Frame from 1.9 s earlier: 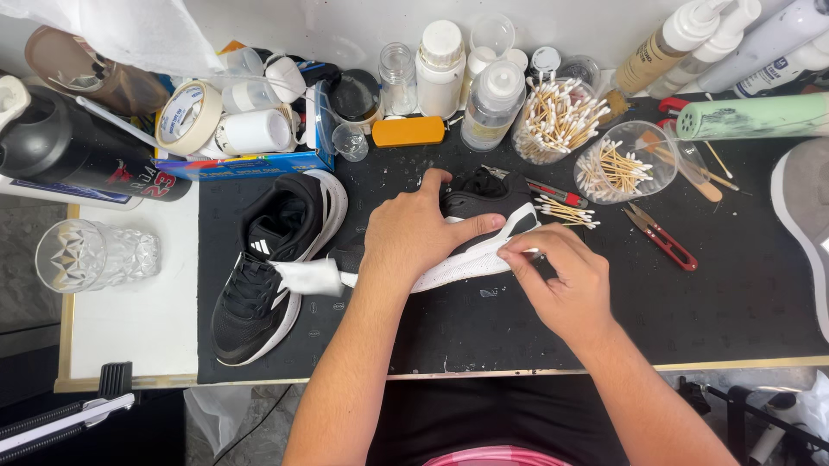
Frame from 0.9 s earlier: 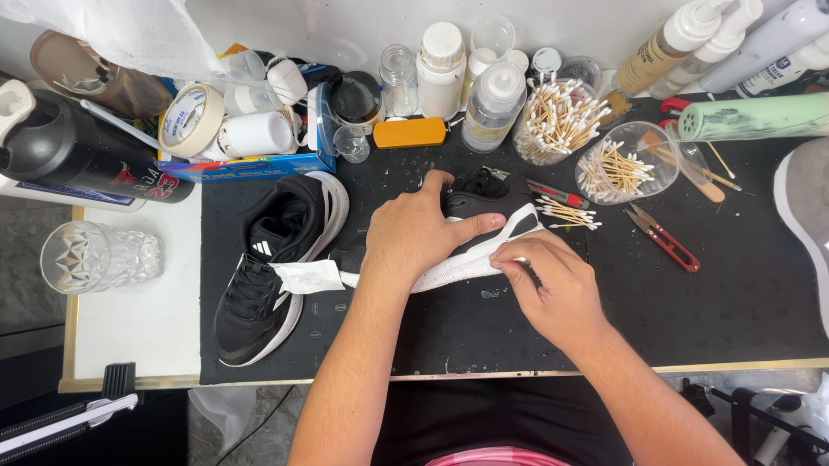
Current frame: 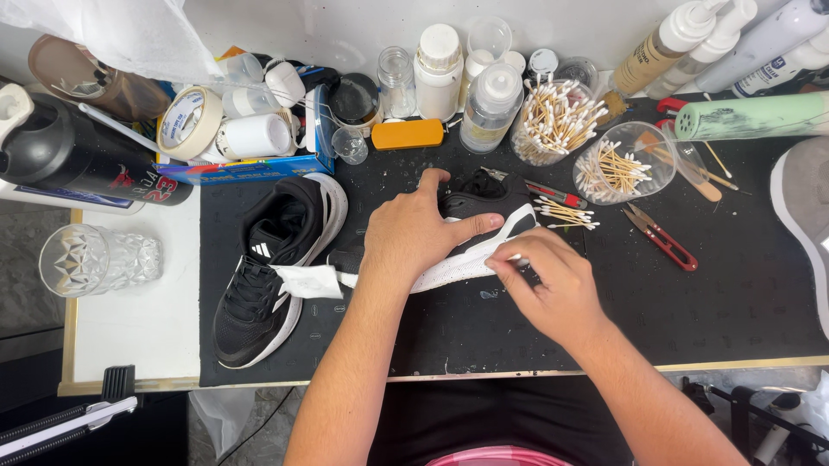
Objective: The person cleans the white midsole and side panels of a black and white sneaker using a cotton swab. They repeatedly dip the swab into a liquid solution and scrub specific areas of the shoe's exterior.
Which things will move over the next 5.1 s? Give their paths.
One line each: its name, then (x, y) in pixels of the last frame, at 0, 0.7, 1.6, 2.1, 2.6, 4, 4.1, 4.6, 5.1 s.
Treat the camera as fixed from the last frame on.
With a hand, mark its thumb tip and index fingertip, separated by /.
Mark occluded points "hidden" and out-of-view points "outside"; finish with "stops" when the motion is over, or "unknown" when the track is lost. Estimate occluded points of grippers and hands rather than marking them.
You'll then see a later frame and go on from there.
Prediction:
wooden cotton swab: (509, 259) (506, 257) (513, 262) (518, 255) (512, 253) (597, 249) (583, 258) (592, 195) (547, 59)
left hand: (504, 228)/(441, 182) (503, 226)/(438, 182) (503, 227)/(437, 182) (502, 226)/(437, 183) (501, 226)/(437, 181) (512, 245)/(442, 185) (509, 245)/(442, 185) (501, 230)/(427, 185) (499, 226)/(427, 192)
right hand: (495, 260)/(502, 255) (492, 256)/(500, 250) (497, 263)/(498, 257) (500, 256)/(503, 249) (497, 259)/(501, 251) (601, 248)/(593, 249) (585, 255)/(577, 258) (582, 199)/(580, 190) (530, 61)/(535, 52)

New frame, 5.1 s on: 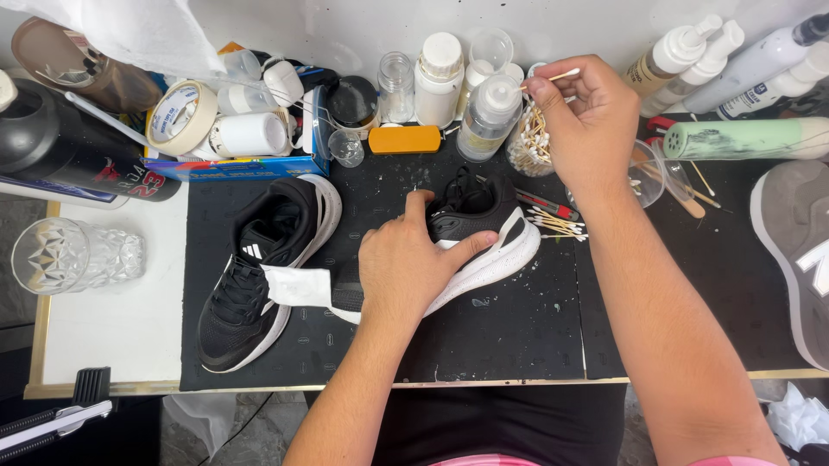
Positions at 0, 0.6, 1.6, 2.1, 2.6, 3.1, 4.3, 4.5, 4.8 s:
black and white sneaker: (448, 256) (443, 251) (444, 248) (439, 248) (440, 247) (436, 242) stops
wooden cotton swab: (551, 79) (536, 203) (514, 268) (503, 261) (505, 260) (502, 262) (506, 251) (497, 254) (498, 256)
left hand: (498, 240)/(426, 202) (495, 232)/(424, 203) (498, 235)/(430, 199) (493, 228)/(429, 198) (492, 229)/(428, 195) (487, 222)/(424, 197) stops
right hand: (534, 79)/(539, 71) (524, 209)/(523, 201) (493, 264)/(496, 258) (487, 263)/(492, 256) (488, 261)/(494, 256) (482, 259)/(489, 256) stops

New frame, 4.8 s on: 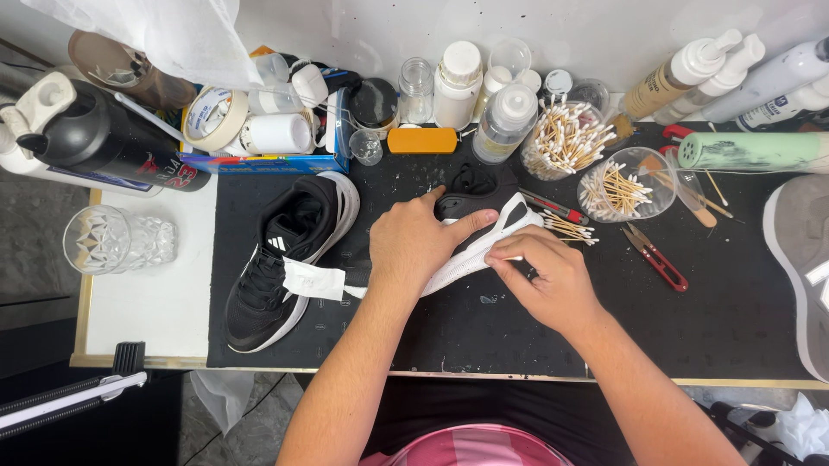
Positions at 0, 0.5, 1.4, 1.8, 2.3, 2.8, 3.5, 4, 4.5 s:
wooden cotton swab: (509, 258) (509, 250) (507, 244) (502, 251) (502, 254) (504, 253) (514, 246) (523, 239) (528, 236)
right hand: (496, 258)/(499, 253) (492, 254)/(499, 248) (493, 253)/(496, 245) (497, 255)/(496, 247) (496, 257)/(493, 249) (495, 258)/(494, 248) (501, 254)/(500, 245) (507, 249)/(507, 241) (511, 248)/(512, 240)

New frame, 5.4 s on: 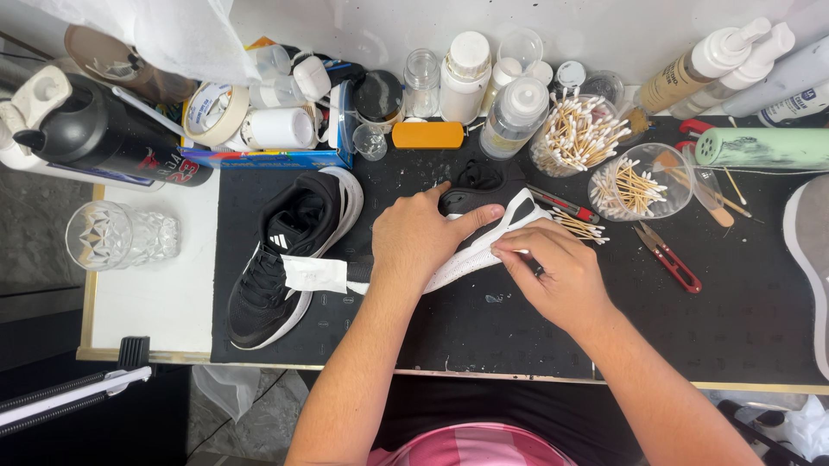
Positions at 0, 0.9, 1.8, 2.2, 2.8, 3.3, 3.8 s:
wooden cotton swab: (516, 251) (505, 244) (511, 250) (507, 250) (511, 243) (583, 168) hidden
right hand: (500, 254)/(503, 248) (493, 250)/(499, 242) (493, 255)/(500, 249) (489, 255)/(495, 251) (492, 251)/(499, 245) (576, 173)/(570, 165) (617, 136)/(629, 114)

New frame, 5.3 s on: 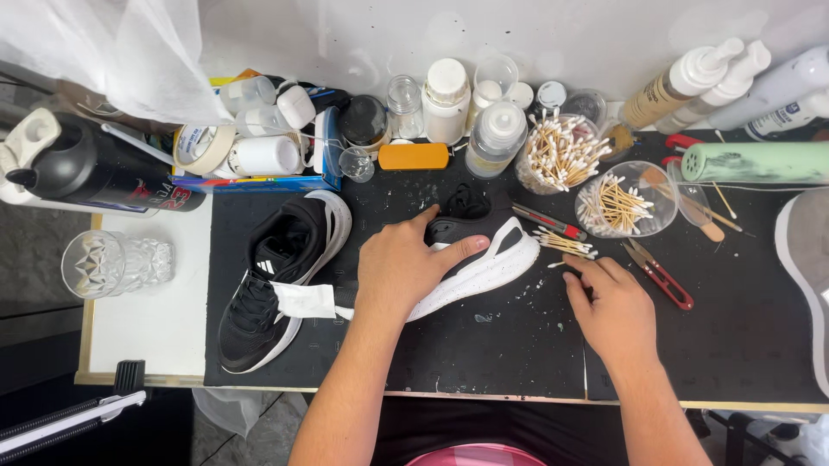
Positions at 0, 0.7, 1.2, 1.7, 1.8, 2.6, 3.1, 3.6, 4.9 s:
wooden cotton swab: (565, 263) (554, 139) (530, 115) (526, 121) (515, 165) (489, 282) (488, 284) (488, 287) (488, 291)
right hand: (567, 278)/(568, 261) (568, 145)/(565, 141) (539, 124)/(527, 116) (542, 130)/(526, 120) (531, 171)/(516, 160) (474, 290)/(474, 279) stops

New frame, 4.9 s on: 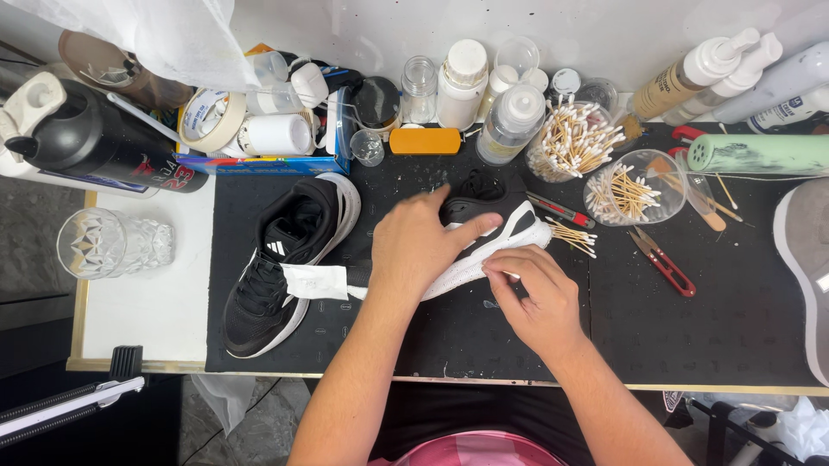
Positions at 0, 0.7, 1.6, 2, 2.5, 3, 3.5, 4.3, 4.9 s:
left hand: (500, 224)/(443, 191) (467, 283)/(447, 223) (470, 279)/(449, 222) (470, 280)/(449, 223) (470, 276)/(448, 220) stops

